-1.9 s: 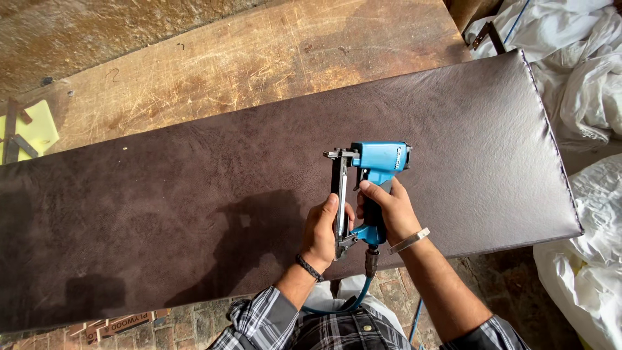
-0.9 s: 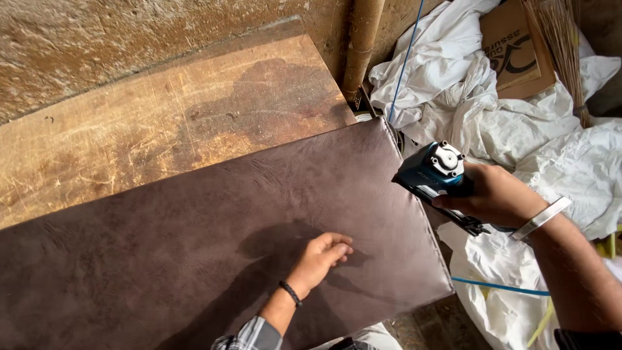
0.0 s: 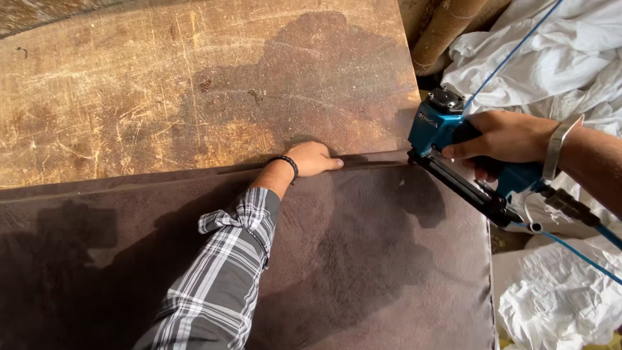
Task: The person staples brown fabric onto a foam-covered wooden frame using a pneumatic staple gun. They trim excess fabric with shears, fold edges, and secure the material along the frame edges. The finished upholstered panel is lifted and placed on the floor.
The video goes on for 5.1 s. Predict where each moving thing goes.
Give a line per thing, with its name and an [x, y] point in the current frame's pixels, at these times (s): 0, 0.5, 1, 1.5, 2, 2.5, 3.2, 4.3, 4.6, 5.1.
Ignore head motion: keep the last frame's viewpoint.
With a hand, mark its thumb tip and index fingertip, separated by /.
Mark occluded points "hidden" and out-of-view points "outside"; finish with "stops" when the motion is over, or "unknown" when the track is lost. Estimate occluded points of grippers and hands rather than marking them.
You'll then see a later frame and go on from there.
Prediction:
blue pneumatic staple gun: [462, 151] [436, 152] [396, 147] [377, 152] [337, 152] [311, 156] [259, 171] [196, 189] [170, 187] [148, 190]
left hand: [339, 162]/[323, 163] [334, 164]/[320, 171] [333, 166]/[320, 170] [278, 188]/[261, 192] [276, 185]/[258, 184] [220, 200]/[209, 201] [223, 201]/[216, 199] [162, 224]/[161, 222] [130, 224]/[128, 223] [84, 209]/[88, 204]
right hand: [439, 154]/[458, 154] [421, 156]/[440, 163] [379, 148]/[393, 157] [362, 155]/[371, 165] [323, 155]/[334, 164] [295, 161]/[306, 171] [247, 177]/[259, 185] [180, 196]/[194, 202] [154, 196]/[169, 205] [130, 195]/[147, 203]

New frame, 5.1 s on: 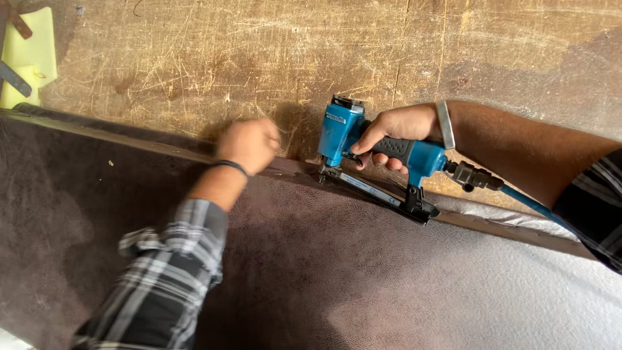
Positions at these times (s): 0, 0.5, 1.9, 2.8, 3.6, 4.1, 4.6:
blue pneumatic staple gun: [375, 154] [343, 147] outside outside outside outside outside
blue air hose: [539, 207] [539, 207] [539, 207] [539, 207] outside outside outside
left hand: [272, 146]/[275, 143] [220, 118]/[221, 114] [238, 100]/[237, 95] outside outside outside outside
right hand: [357, 154]/[363, 166] [330, 147]/[334, 160] outside outside outside outside outside

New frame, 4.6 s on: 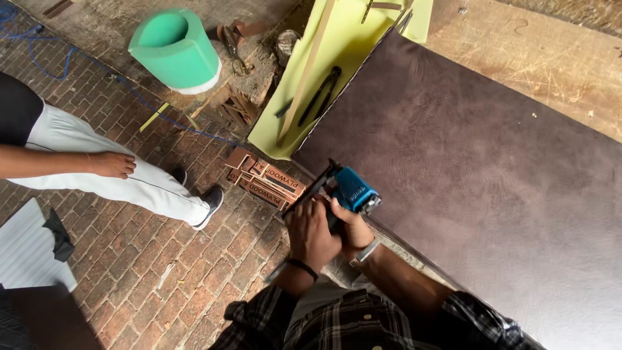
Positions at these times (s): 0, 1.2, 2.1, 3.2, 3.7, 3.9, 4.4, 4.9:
blue pneumatic staple gun: [340, 194] [295, 103] hidden hidden hidden hidden hidden hidden
brown upholstered panel: [505, 209] [505, 209] [505, 209] outside outside outside outside outside
left hand: [331, 230]/[323, 212] [363, 165]/[372, 146] [490, 240]/[493, 196] outside outside outside outside outside
right hand: [333, 204]/[320, 198] [410, 245]/[403, 239] outside/[534, 334] outside outside outside outside outside

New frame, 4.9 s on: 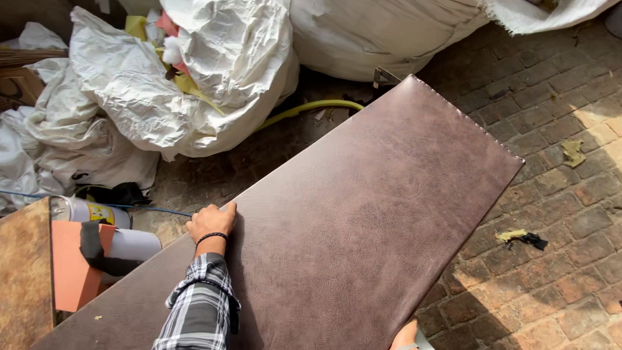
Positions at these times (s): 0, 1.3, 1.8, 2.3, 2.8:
brown upholstered panel: [316, 262] [293, 259] [297, 263] [301, 277] [327, 290]
left hand: [231, 205]/[217, 215] [234, 211]/[220, 225] [244, 220]/[230, 232] [243, 240]/[230, 254] [279, 251]/[271, 266]
right hand: [408, 294]/[388, 290] [362, 258]/[361, 275] [367, 264]/[376, 282] [378, 261]/[381, 267] [407, 233]/[404, 238]

